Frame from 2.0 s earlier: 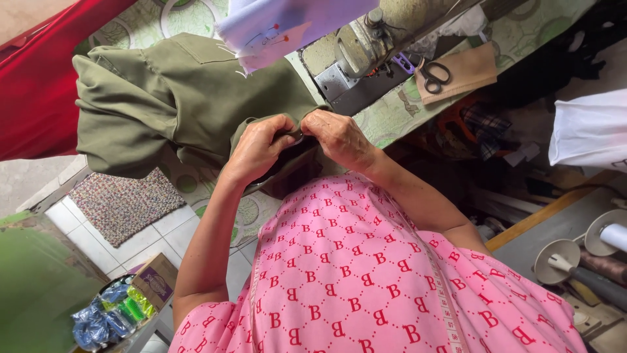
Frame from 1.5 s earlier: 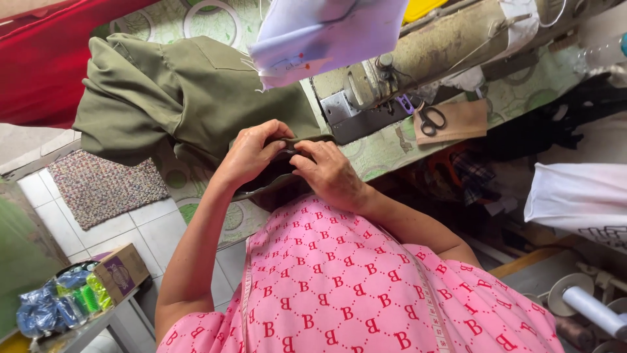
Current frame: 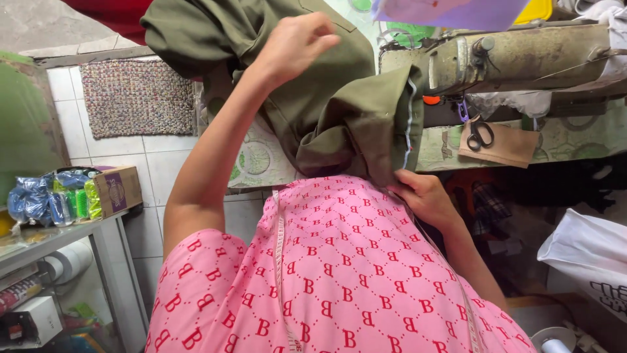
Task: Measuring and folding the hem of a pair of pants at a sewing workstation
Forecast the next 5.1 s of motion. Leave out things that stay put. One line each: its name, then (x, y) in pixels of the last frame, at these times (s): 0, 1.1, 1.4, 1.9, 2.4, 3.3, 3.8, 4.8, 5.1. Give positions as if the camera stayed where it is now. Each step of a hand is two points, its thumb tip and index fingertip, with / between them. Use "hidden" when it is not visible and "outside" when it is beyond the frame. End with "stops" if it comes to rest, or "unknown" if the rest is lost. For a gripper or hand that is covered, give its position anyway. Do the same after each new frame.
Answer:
olive green pants: (299, 83) (287, 90) (275, 72) (267, 65) (272, 73) (246, 96) (259, 118) (256, 76) (256, 72)
left hand: (334, 44)/(331, 40) (269, 124)/(291, 116) (243, 78)/(261, 73) (311, 141)/(316, 129) (364, 193)/(361, 137) (199, 175)/(201, 159) (285, 38)/(297, 33) (279, 170)/(269, 143) (255, 134)/(255, 136)
right hand: (391, 189)/(398, 188) outside (485, 139)/(486, 135) (411, 171)/(419, 170) (371, 146)/(379, 142) (302, 195)/(297, 188) (351, 144)/(341, 133) (346, 124)/(360, 97) (342, 125)/(358, 99)

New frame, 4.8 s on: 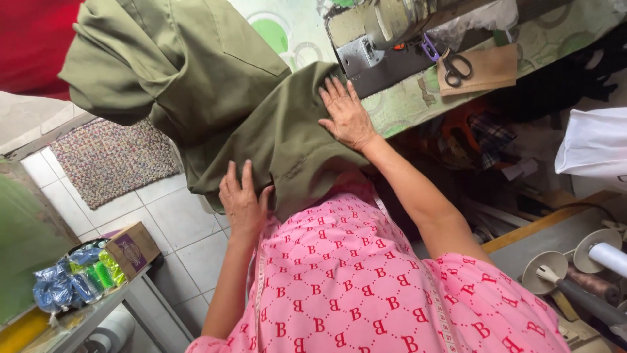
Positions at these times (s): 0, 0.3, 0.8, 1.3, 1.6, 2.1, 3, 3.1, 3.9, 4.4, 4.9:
olive green pants: (211, 103) (208, 102) (237, 89) (245, 87) (238, 85) (231, 85) (232, 43) stops
purple thread snips: (430, 48) (430, 48) (430, 48) (421, 56) (496, 14) outside outside outside outside outside outside
left hand: (268, 185)/(248, 163) (231, 160)/(232, 162) (264, 141)/(247, 129) (266, 143)/(251, 125) (263, 145)/(249, 125) (254, 136)/(245, 131) (271, 108)/(237, 98) (275, 99)/(245, 86) (281, 85)/(262, 69) (277, 79)/(262, 72) (273, 35)/(267, 9)
right hand: (316, 117)/(319, 85) (313, 118)/(319, 87) (330, 109)/(335, 81) (412, 62)/(426, 45) (423, 50)/(429, 56) outside outside outside outside outside outside

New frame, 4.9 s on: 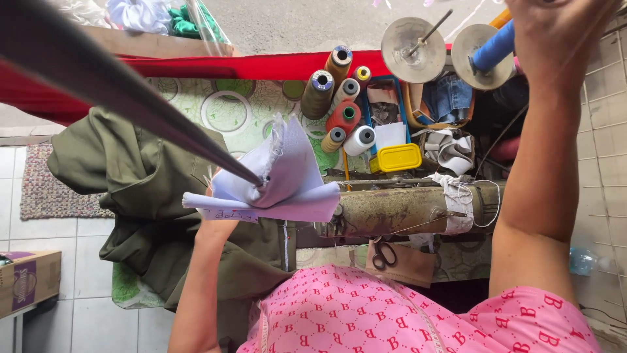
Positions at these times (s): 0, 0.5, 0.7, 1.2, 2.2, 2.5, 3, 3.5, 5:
purple thread snips: (405, 66) (348, 115) (336, 134) (322, 99) (444, 61) (443, 59) (441, 55) (460, 48) (454, 88)
cream thread cone: (369, 87) (326, 127) (321, 143) (303, 139) (319, 121) stops
olive green thread cone: (316, 94) (316, 94) (316, 94) (313, 100) (384, 75) (381, 52) (403, 43) (414, 43) (441, 25)
left hand: (224, 185)/(230, 165) (295, 156)/(289, 134) (316, 152)/(306, 128) (320, 151)/(308, 123) (310, 91)/(313, 79) (353, 95)/(344, 55) (371, 69)/(361, 62) (338, 54)/(334, 56) (402, 131)/(402, 134)
right hand: outside (328, 130)/(326, 96) (319, 156)/(314, 124) (320, 116)/(314, 73) (416, 91)/(417, 43) (414, 66)/outside (397, 67)/(416, 47) (416, 61)/(435, 59) (425, 89)/(415, 93)

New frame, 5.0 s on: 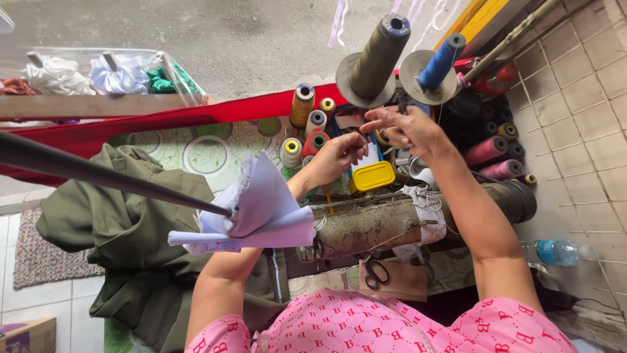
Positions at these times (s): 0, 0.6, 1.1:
purple thread snips: (403, 106) (413, 113) (424, 106)
left hand: (365, 150)/(366, 152) (360, 159)/(361, 161) (349, 163)/(351, 163)
right hand: (377, 110)/(369, 114) (388, 116)/(390, 112) (395, 115)/(390, 109)

